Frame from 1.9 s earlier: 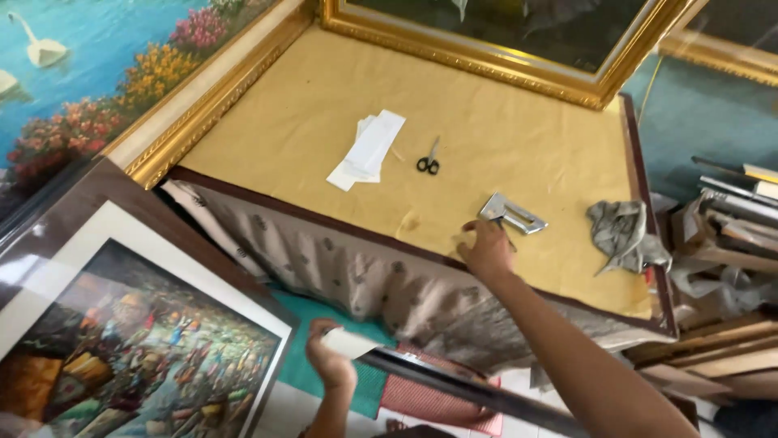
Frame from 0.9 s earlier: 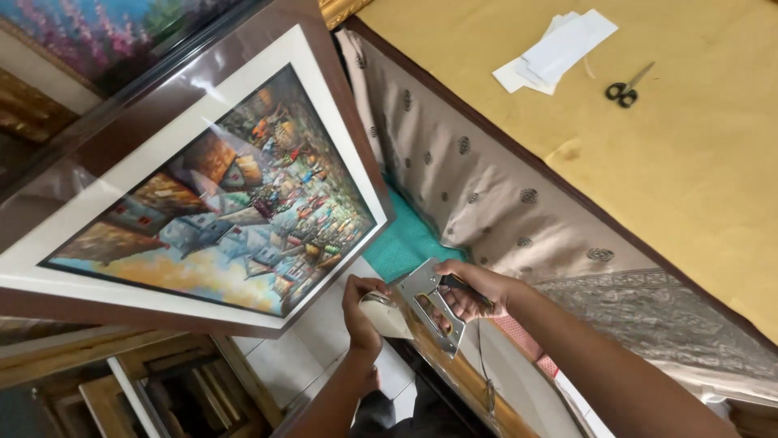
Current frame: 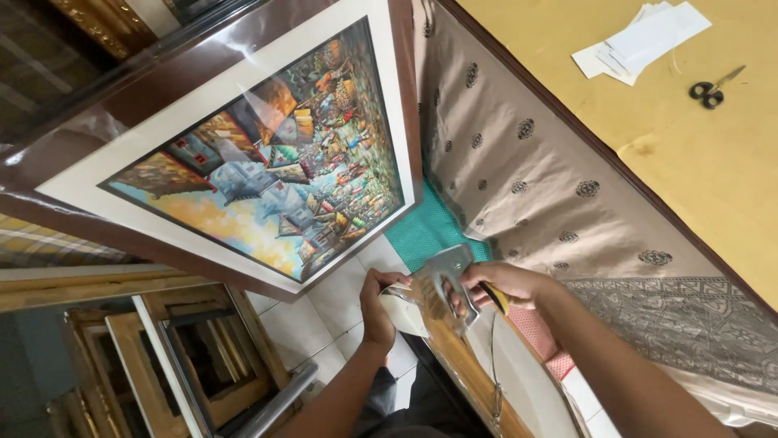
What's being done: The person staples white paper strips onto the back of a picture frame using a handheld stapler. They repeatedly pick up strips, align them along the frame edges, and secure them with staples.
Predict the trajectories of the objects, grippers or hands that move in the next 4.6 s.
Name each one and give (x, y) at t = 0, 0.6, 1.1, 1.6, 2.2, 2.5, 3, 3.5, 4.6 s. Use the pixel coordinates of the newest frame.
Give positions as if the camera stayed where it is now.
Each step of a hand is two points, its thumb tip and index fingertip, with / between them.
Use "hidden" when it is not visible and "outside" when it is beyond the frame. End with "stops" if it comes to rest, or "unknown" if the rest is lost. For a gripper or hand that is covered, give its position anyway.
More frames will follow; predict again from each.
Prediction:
silver staple gun: (452, 287) (497, 241) (761, 246) outside outside outside outside outside outside
black plastic-wrapped picture frame: (480, 377) (506, 357) (707, 321) stops
white paper strip: (405, 313) (439, 288) (541, 221) (664, 139) stops
left hand: (379, 278)/(394, 286) (412, 258)/(441, 266) (579, 184)/(568, 149) (777, 222)/(745, 211) outside outside outside outside outside
right hand: (457, 282)/(449, 293) (486, 259)/(491, 244) (682, 270)/(733, 233) (730, 236)/outside outside outside outside outside outside

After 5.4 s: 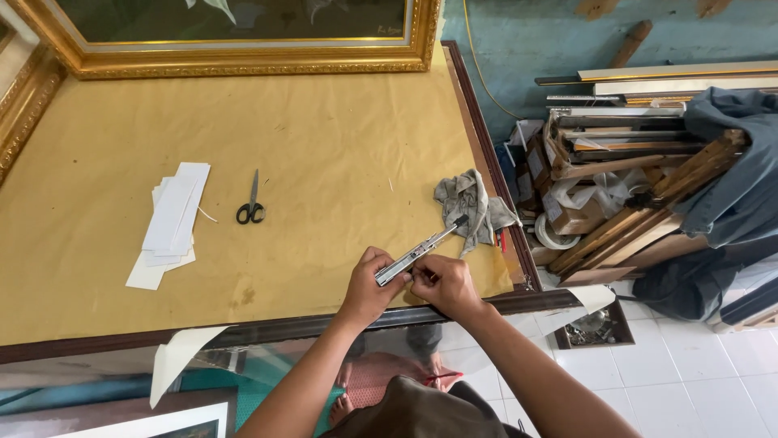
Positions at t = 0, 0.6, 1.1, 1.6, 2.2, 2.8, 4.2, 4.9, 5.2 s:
right hand: (415, 277)/(416, 271) (430, 265)/(432, 264) (412, 275)/(410, 260) (520, 254)/(523, 255) (479, 230)/(476, 219) (416, 262)/(415, 257) (415, 261)/(421, 261) (487, 192)/(475, 180) (452, 210)/(404, 235)

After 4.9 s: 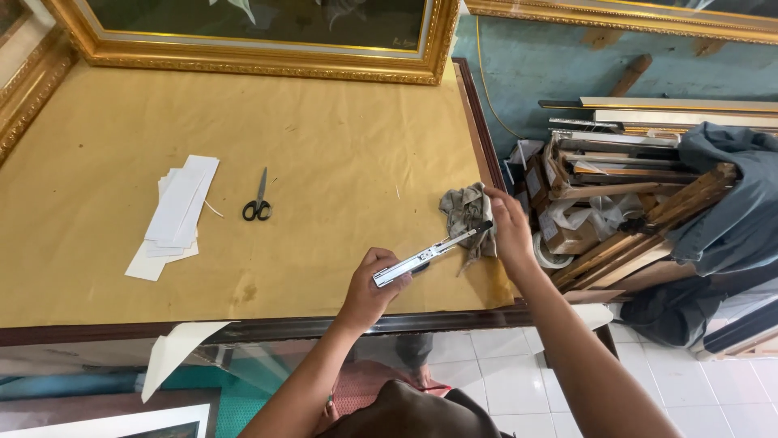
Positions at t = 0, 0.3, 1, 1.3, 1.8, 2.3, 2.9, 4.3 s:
silver staple gun: (404, 268) (409, 265) (392, 272) (328, 271) (284, 227) (282, 233) stops
black plastic-wrapped picture frame: (389, 359) (389, 359) (389, 359) (389, 359) (305, 370) (298, 384) (327, 395) outside
white paper strip: (175, 350) (175, 350) (175, 350) (175, 350) (189, 344) (182, 356) (200, 374) (196, 437)
left hand: (413, 279)/(409, 275) (409, 277)/(405, 274) (388, 273)/(383, 275) (324, 255)/(322, 264) (128, 362)/(121, 370) (144, 375)/(170, 358) (172, 365)/(184, 362) outside/(175, 429)
right hand: (497, 203)/(485, 191) (462, 219)/(413, 240) (425, 224)/(398, 236) (352, 236)/(356, 213) (275, 264)/(273, 226) (147, 343)/(165, 337) (148, 418)/(189, 375) (150, 437)/(162, 422)

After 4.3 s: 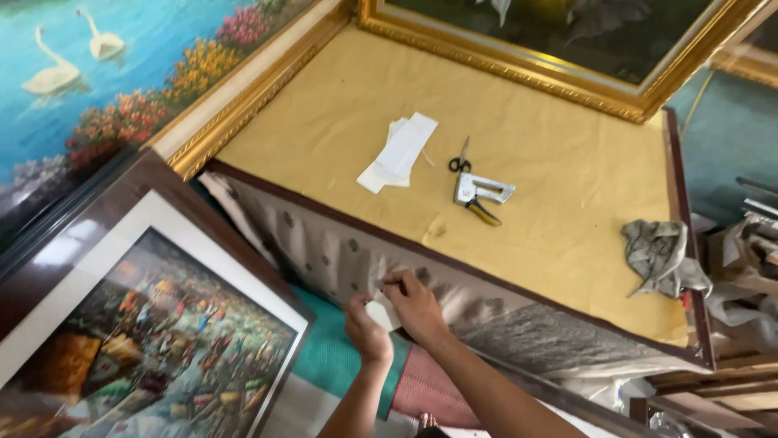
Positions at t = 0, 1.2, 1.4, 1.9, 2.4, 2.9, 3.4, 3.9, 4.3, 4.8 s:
silver staple gun: (481, 195) (385, 360) (379, 405) (361, 429) outside outside (363, 413) (385, 367) (337, 388) (320, 436)
black plastic-wrapped picture frame: (498, 383) (448, 429) outside outside outside outside outside outside outside outside
white paper strip: (382, 314) (353, 402) (343, 428) outside outside outside (334, 437) (349, 408) outside outside
left hand: (356, 304)/(371, 300) (323, 378)/(335, 383) (307, 409)/(323, 405) outside/(306, 437) outside outside (293, 427)/(293, 410) (317, 396)/(329, 390) (307, 421)/(307, 415) outside
right hand: (387, 286)/(384, 284) (377, 342)/(384, 359) (361, 365)/(379, 399) (324, 418)/(355, 437) (306, 427)/outside outside (336, 388)/(357, 412) (386, 377)/(385, 370) (333, 426)/(336, 408) outside

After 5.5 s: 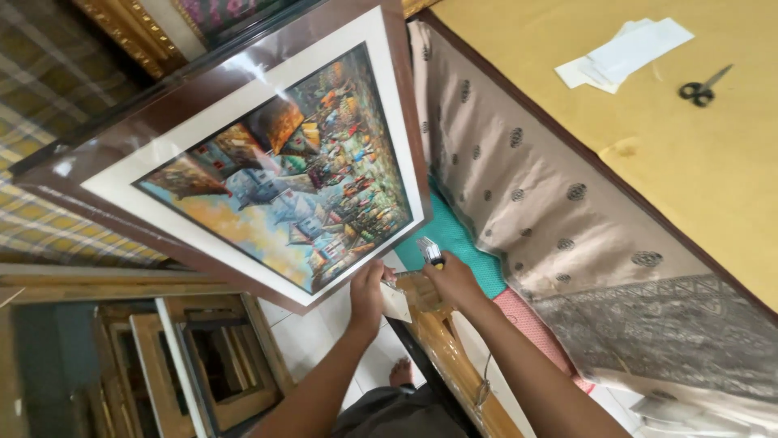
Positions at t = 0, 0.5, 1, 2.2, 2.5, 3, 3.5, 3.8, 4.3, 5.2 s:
silver staple gun: (433, 254) (621, 174) (719, 191) stops
black plastic-wrapped picture frame: (462, 365) (573, 309) (627, 265) (696, 369) (688, 386) (718, 409) (738, 416) (777, 435) outside outside
white paper strip: (395, 303) (509, 216) (572, 164) (601, 199) (607, 199) (602, 218) (626, 226) (678, 254) outside hidden
left hand: (380, 262)/(388, 280) (502, 179)/(498, 195) (572, 135)/(563, 152) (612, 219)/(589, 197) (607, 233)/(606, 178) (706, 364)/(743, 325) outside outside outside outside
right hand: (418, 269)/(428, 265) (608, 185)/(645, 174) (676, 185)/(707, 166) (711, 367)/(733, 359) outside outside outside outside outside outside

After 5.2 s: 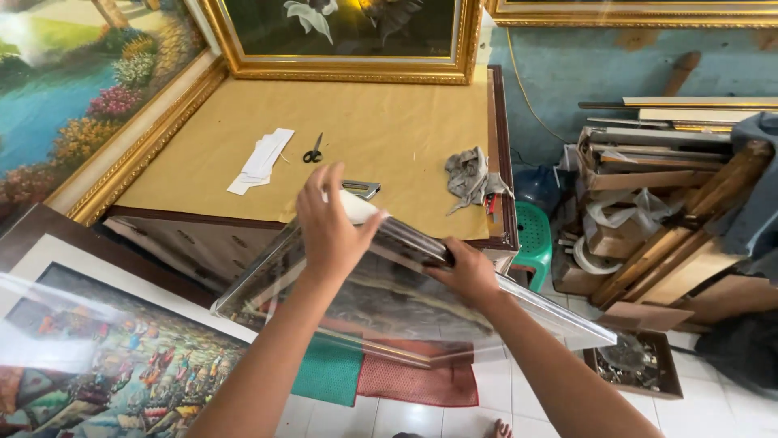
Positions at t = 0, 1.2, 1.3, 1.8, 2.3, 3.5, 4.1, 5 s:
black plastic-wrapped picture frame: (401, 292) (444, 312) (457, 314) (494, 307) (384, 305) (262, 236) (237, 233) (235, 254)
white paper strip: hidden hidden hidden hidden hidden hidden (246, 147) (171, 219)
left hand: (383, 209)/(342, 164) (394, 267)/(413, 252) (380, 274)/(391, 262) (385, 303)/(383, 292) (336, 251)/(335, 228) (237, 197)/(240, 202) (219, 217)/(228, 206) (160, 226)/(142, 205)
right hand: (427, 273)/(440, 246) (549, 271)/(575, 249) (520, 268)/(545, 246) (449, 291)/(460, 264) (309, 227)/(297, 214) (246, 177)/(254, 184) (237, 176)/(245, 170) (201, 215)/(207, 215)

